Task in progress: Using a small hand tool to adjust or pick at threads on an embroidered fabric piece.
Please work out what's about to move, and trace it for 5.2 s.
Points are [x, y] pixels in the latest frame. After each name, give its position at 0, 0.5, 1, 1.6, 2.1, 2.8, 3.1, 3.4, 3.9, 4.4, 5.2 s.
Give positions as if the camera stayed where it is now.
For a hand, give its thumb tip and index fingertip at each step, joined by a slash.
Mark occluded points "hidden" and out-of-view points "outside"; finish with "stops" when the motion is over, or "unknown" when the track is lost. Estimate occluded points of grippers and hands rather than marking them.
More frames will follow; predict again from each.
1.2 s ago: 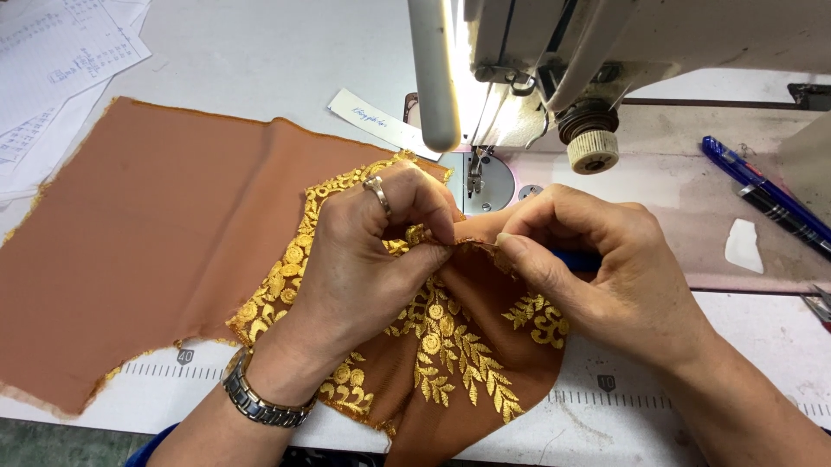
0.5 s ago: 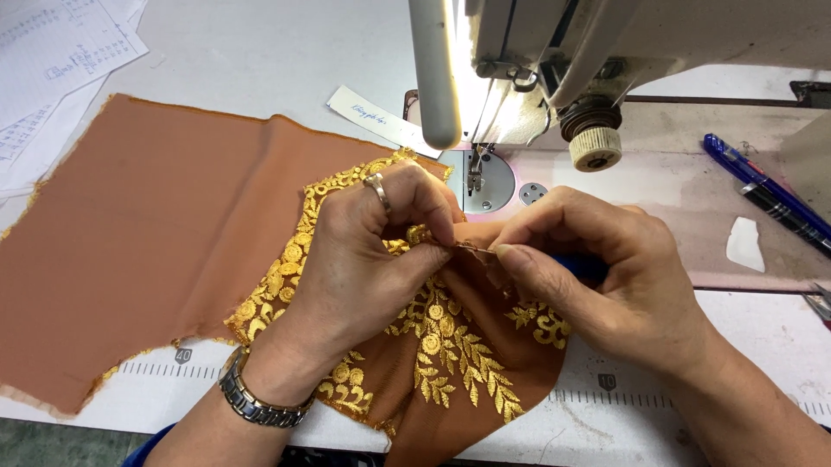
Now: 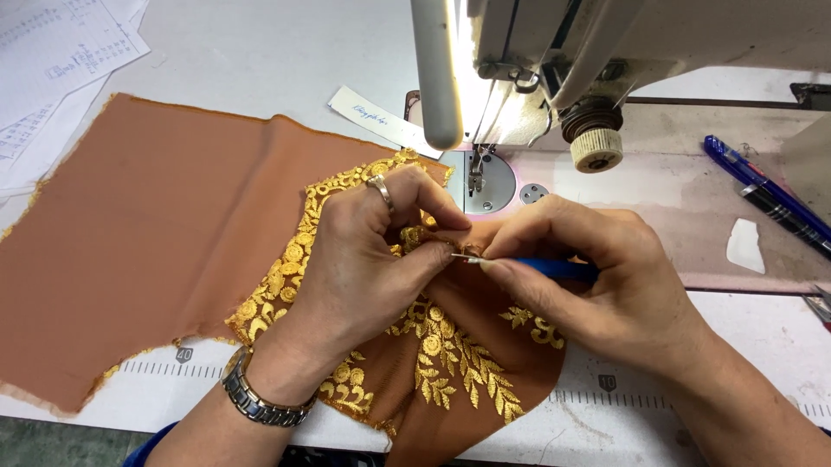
brown fabric piece with gold embroidery: [283, 257] [281, 258] [280, 259] [282, 257] [283, 257] [283, 257] [283, 261] [279, 260] [281, 253] [264, 227] [283, 227]
blue-handled seam ripper: [552, 269] [567, 266] [570, 265] [570, 266] [569, 267] [568, 268] [567, 236] [550, 240] [532, 253] [600, 225] [586, 222]
left hand: [451, 237]/[457, 233] [449, 243]/[442, 239] [449, 242]/[439, 239] [449, 244]/[443, 239] [450, 244]/[446, 241] [452, 244]/[448, 242] [470, 242]/[465, 236] [452, 210]/[449, 185] [492, 238]/[502, 212] [477, 198]/[450, 217] [487, 197]/[477, 208]
right hand: [490, 271]/[492, 259] [503, 252]/[504, 263] [504, 247]/[489, 254] [503, 248]/[487, 251] [504, 247]/[484, 247] [504, 249]/[486, 249] [501, 252]/[501, 248] [490, 245]/[495, 251] [490, 256]/[458, 250] [523, 216]/[544, 234] [511, 201]/[495, 240]

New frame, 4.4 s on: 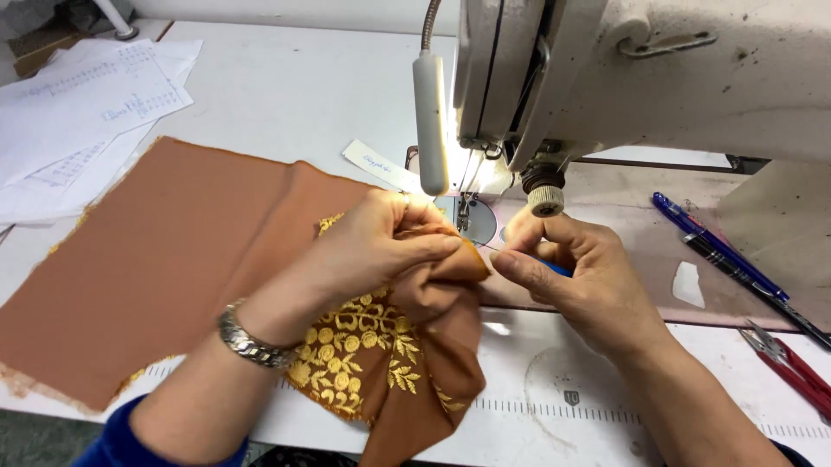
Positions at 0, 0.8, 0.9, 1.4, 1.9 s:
blue-handled seam ripper: [556, 269] [544, 265] [543, 264] [540, 269] [536, 270]
left hand: [459, 243]/[436, 257] [467, 242]/[460, 251] [466, 240]/[462, 250] [446, 236]/[459, 246] [455, 242]/[456, 262]
right hand: [496, 259]/[512, 274] [485, 246]/[473, 278] [482, 248]/[471, 276] [484, 251]/[488, 281] [483, 252]/[481, 279]

